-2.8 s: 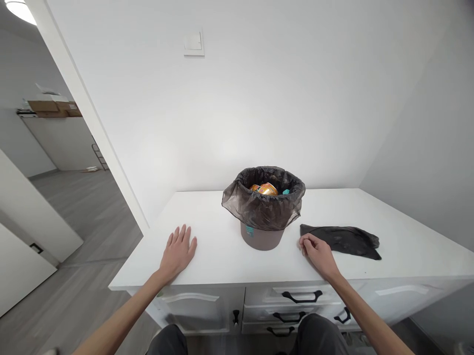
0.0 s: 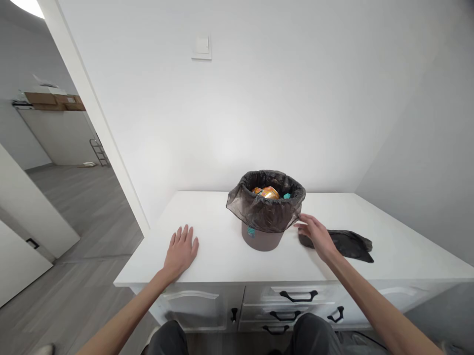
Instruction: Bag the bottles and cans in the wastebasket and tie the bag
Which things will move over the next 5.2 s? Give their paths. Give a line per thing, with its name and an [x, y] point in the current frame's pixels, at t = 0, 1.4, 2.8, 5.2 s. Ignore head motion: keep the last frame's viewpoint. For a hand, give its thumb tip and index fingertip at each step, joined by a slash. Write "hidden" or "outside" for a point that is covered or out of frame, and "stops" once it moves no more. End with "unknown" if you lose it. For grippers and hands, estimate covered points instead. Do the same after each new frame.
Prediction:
translucent black trash bag of bottles and cans: [266, 199] [246, 208] [252, 176] [282, 145]
right hand: [303, 218]/[297, 220] [285, 192]/[286, 188] [291, 117]/[297, 116] unknown

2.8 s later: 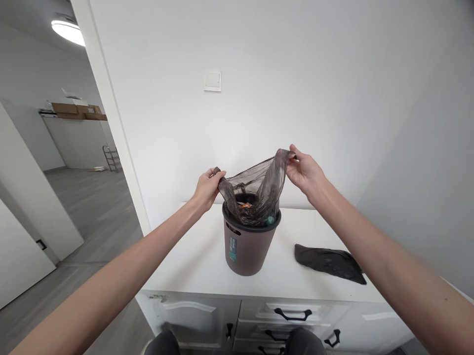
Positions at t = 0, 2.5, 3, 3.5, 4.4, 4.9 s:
translucent black trash bag of bottles and cans: [253, 195] [279, 173] outside outside outside outside
right hand: [288, 148]/[294, 148] outside unknown

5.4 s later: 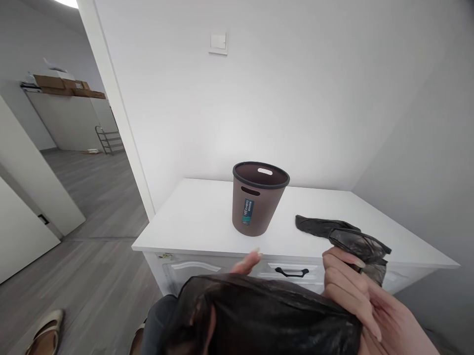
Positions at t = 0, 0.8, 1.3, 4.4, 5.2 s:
translucent black trash bag of bottles and cans: [263, 318] [255, 304] [245, 297] [259, 318] [260, 309]
left hand: [224, 285]/[242, 262] [242, 267]/[243, 266] [250, 250]/[236, 276] [246, 278]/[249, 260] [250, 259]/[249, 270]
right hand: [338, 274]/[361, 275] [265, 262]/[268, 294] [257, 265]/[260, 291] unknown

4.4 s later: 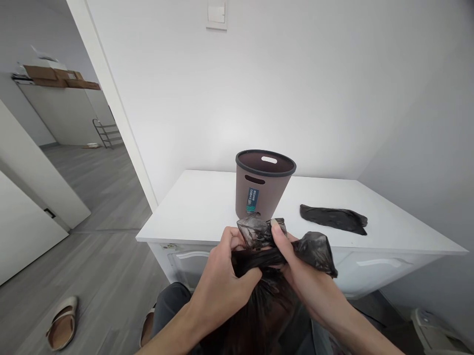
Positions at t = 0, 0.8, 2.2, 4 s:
translucent black trash bag of bottles and cans: [267, 306] [270, 295] [283, 292] [267, 287]
left hand: [251, 266]/[254, 248] [255, 247]/[255, 258] [274, 224]/[276, 248] [260, 189]/[252, 219]

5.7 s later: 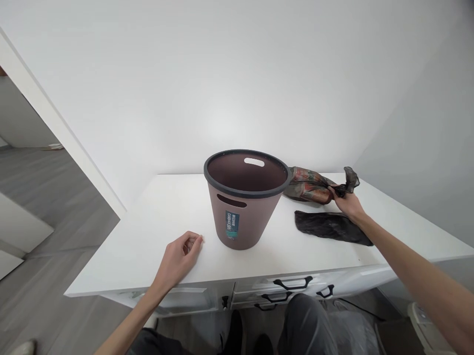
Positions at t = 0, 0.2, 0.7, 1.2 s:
empty black trash bag: [331, 227] [331, 227] [317, 228] [301, 239]
right hand: [330, 187]/[330, 187] [334, 195]/[346, 191] [302, 231]/[313, 219] [286, 246]/[293, 230]

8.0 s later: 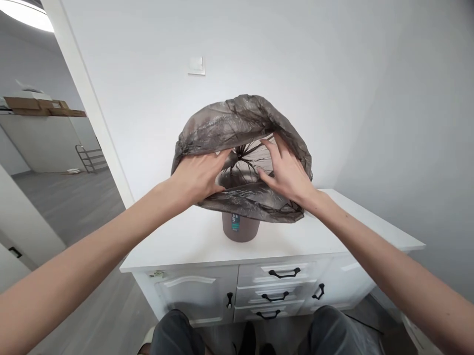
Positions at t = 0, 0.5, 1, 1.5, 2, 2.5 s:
empty black trash bag: [243, 153] [252, 199] [248, 186] [244, 188] [241, 190] [245, 194]
left hand: [234, 190]/[233, 146] [234, 182]/[227, 175] [233, 175]/[234, 166] [229, 207]/[229, 180] [226, 218]/[216, 193] [223, 218]/[225, 215]
right hand: [260, 169]/[261, 140] [231, 185]/[230, 188] [240, 164]/[239, 170] unknown

